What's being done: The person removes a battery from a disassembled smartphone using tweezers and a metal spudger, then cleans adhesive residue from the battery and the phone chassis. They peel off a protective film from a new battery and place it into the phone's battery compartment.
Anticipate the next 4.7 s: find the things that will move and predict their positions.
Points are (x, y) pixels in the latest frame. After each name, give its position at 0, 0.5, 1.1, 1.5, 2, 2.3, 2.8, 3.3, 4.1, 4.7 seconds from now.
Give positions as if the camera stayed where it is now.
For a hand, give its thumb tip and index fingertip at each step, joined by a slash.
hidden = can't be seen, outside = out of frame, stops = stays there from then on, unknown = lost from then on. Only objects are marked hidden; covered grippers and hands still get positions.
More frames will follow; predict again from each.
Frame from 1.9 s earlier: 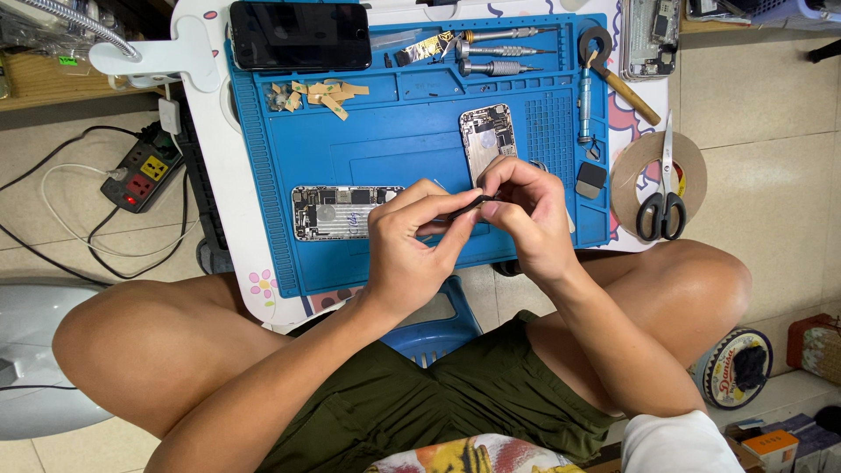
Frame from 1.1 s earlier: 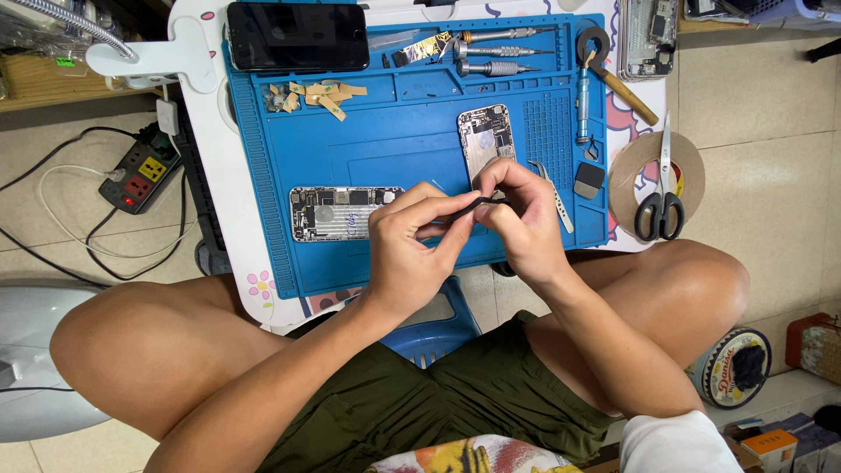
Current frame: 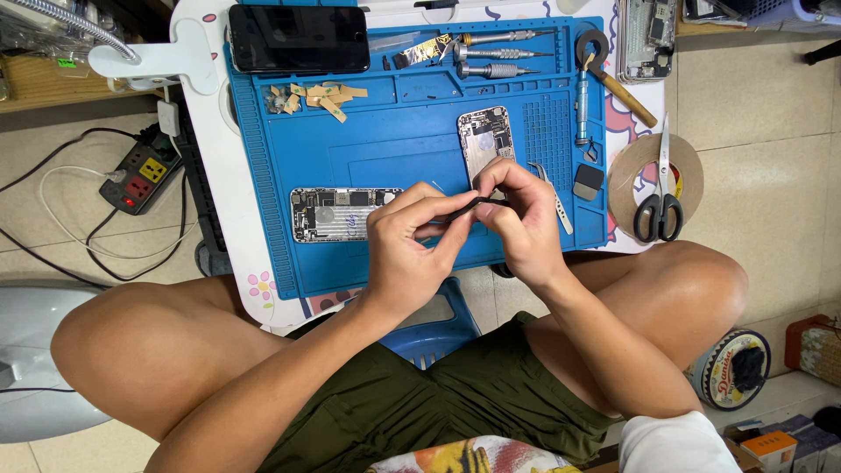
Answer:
black phone battery: (460, 210) (459, 211) (460, 196) (456, 179) (455, 174) (458, 177) (354, 122) (313, 113) (464, 171) (476, 195)
tan tape backing strip: hidden hidden (471, 193) (470, 196) (470, 199) (470, 201) (445, 158) (410, 130) (353, 85) (353, 85)
tan tape backing strip: hidden hidden hidden hidden hidden hidden (351, 121) (307, 104) (461, 156) (476, 190)
tan tape backing strip: hidden hidden hidden hidden hidden hidden (328, 120) (280, 91) (448, 154) (466, 192)
left hand: (470, 213)/(474, 191) (467, 212)/(472, 191) (458, 200)/(459, 174) (452, 199)/(464, 182) (456, 203)/(475, 194) (454, 200)/(471, 188) (348, 114)/(308, 70) (292, 85)/(263, 47) (456, 172)/(451, 140) (464, 205)/(475, 179)
right hand: (483, 207)/(484, 202) (481, 203)/(482, 201) (489, 193)/(494, 179) (467, 197)/(464, 199) (474, 199)/(472, 209) (474, 200)/(474, 210) (464, 177)/(457, 181) (377, 82)/(384, 87) (485, 181)/(475, 183) (476, 188)/(473, 173)

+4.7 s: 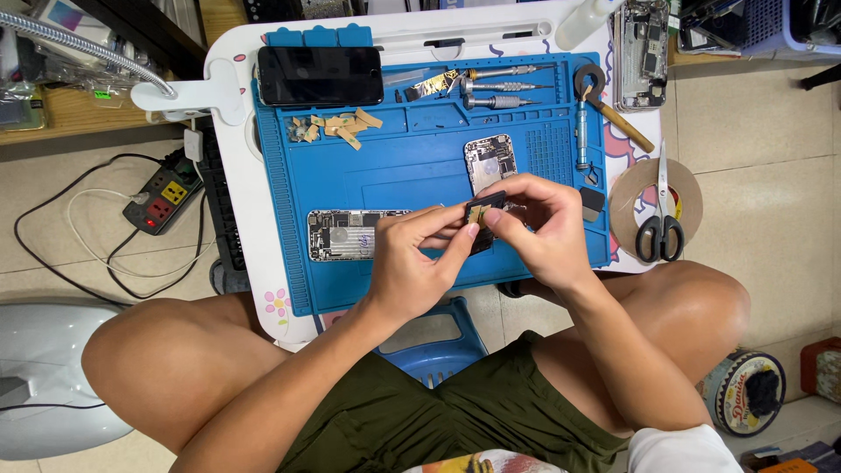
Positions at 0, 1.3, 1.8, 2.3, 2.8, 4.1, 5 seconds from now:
black phone battery: (482, 218) (482, 217) (481, 218) (483, 220) (473, 211) (462, 204) (310, 113)
tan tape backing strip: (482, 214) hidden hidden hidden (473, 208) hidden (407, 153)
tan tape backing strip: (473, 215) hidden hidden hidden (465, 210) hidden (272, 105)
left hand: (471, 228)/(481, 204) (471, 229)/(482, 208) (470, 228)/(482, 211) (471, 229)/(485, 212) (461, 223)/(470, 199) (461, 225)/(479, 207) (299, 122)/(305, 118)
right hand: (482, 212)/(479, 198) (484, 220)/(482, 204) (482, 218)/(481, 204) (484, 220)/(479, 207) (493, 202)/(505, 174) (487, 220)/(484, 222) (429, 163)/(422, 165)

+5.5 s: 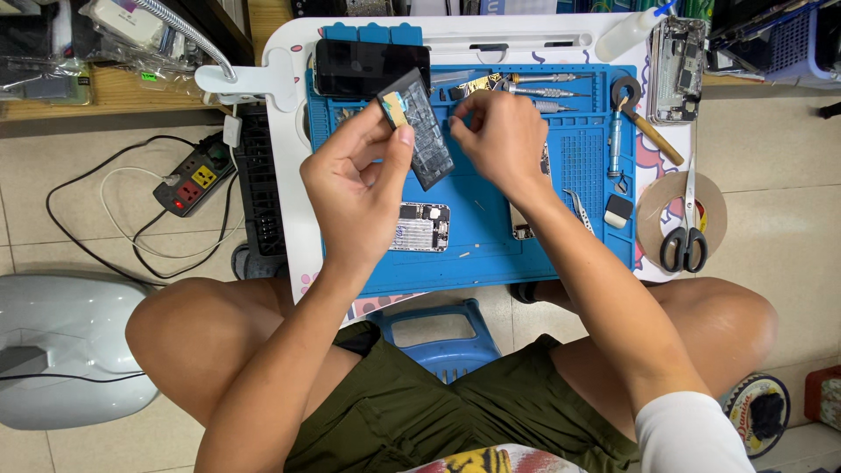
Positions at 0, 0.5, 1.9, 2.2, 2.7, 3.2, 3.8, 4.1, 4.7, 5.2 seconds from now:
black phone battery: (417, 129) (506, 192) (524, 206) (520, 207) (511, 186) (495, 192) (515, 201) (514, 202) (493, 187) (367, 119)
tan tape backing strip: (441, 132) (428, 117) (428, 117) (428, 117) (428, 117) (428, 117) (428, 117) (428, 117) (428, 117) hidden
tan tape backing strip: (396, 110) (500, 185) hidden hidden hidden hidden (518, 201) (519, 201) (511, 215) (457, 135)
left hand: (407, 130)/(400, 100) (497, 197)/(502, 173) (508, 214)/(525, 202) (509, 214)/(524, 200) (492, 203)/(510, 183) (495, 208)/(516, 192) (503, 211)/(504, 185) (505, 209)/(499, 186) (478, 182)/(471, 166) (355, 132)/(344, 114)
right hand: (459, 122)/(456, 121) (515, 185)/(505, 157) (515, 214)/(517, 198) (515, 213)/(516, 195) (508, 204)/(510, 203) (514, 211)/(508, 216) (523, 204)/(521, 212) (522, 206)/(523, 212) (528, 221)/(534, 232) (476, 145)/(467, 147)

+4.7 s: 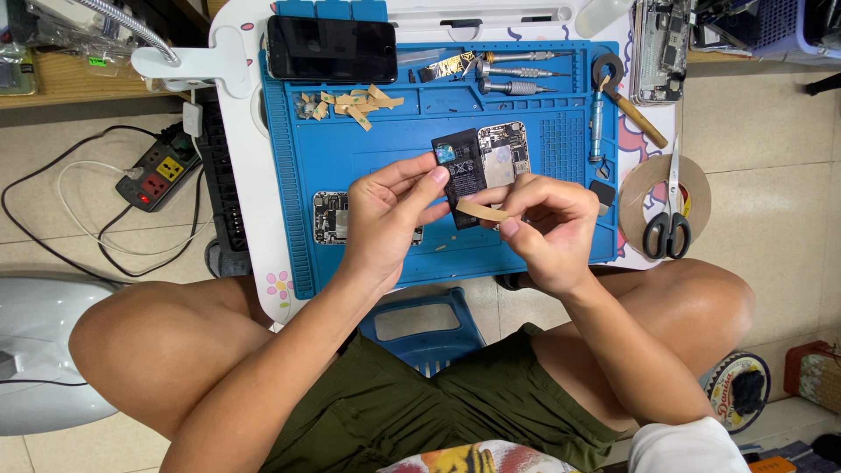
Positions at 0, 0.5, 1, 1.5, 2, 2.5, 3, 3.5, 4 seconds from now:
black phone battery: (463, 179) (313, 109) (307, 118) (340, 131) (405, 160) (444, 194) (425, 199) (405, 191) (412, 207)
open phone chassis with striped battery bay: (342, 217) (342, 217) (342, 217) (368, 222) (397, 203) (404, 185) stops
tan tape backing strip: (481, 210) (426, 122) (385, 105) stops
left hand: (446, 174)/(440, 156) (300, 124)/(288, 103) (302, 130)/(290, 111) (327, 147)/(322, 130) (389, 172)/(398, 157) (450, 219)/(463, 215) (408, 210)/(413, 183) (390, 208)/(390, 177) (403, 224)/(404, 197)
right hand: (498, 216)/(505, 227) (446, 133)/(436, 136) (430, 108)/(431, 112) (419, 243)/(412, 187) (450, 211)/(447, 175) (475, 200)/(467, 207) (463, 197)/(452, 190) (437, 201)/(433, 177) (447, 216)/(446, 201)

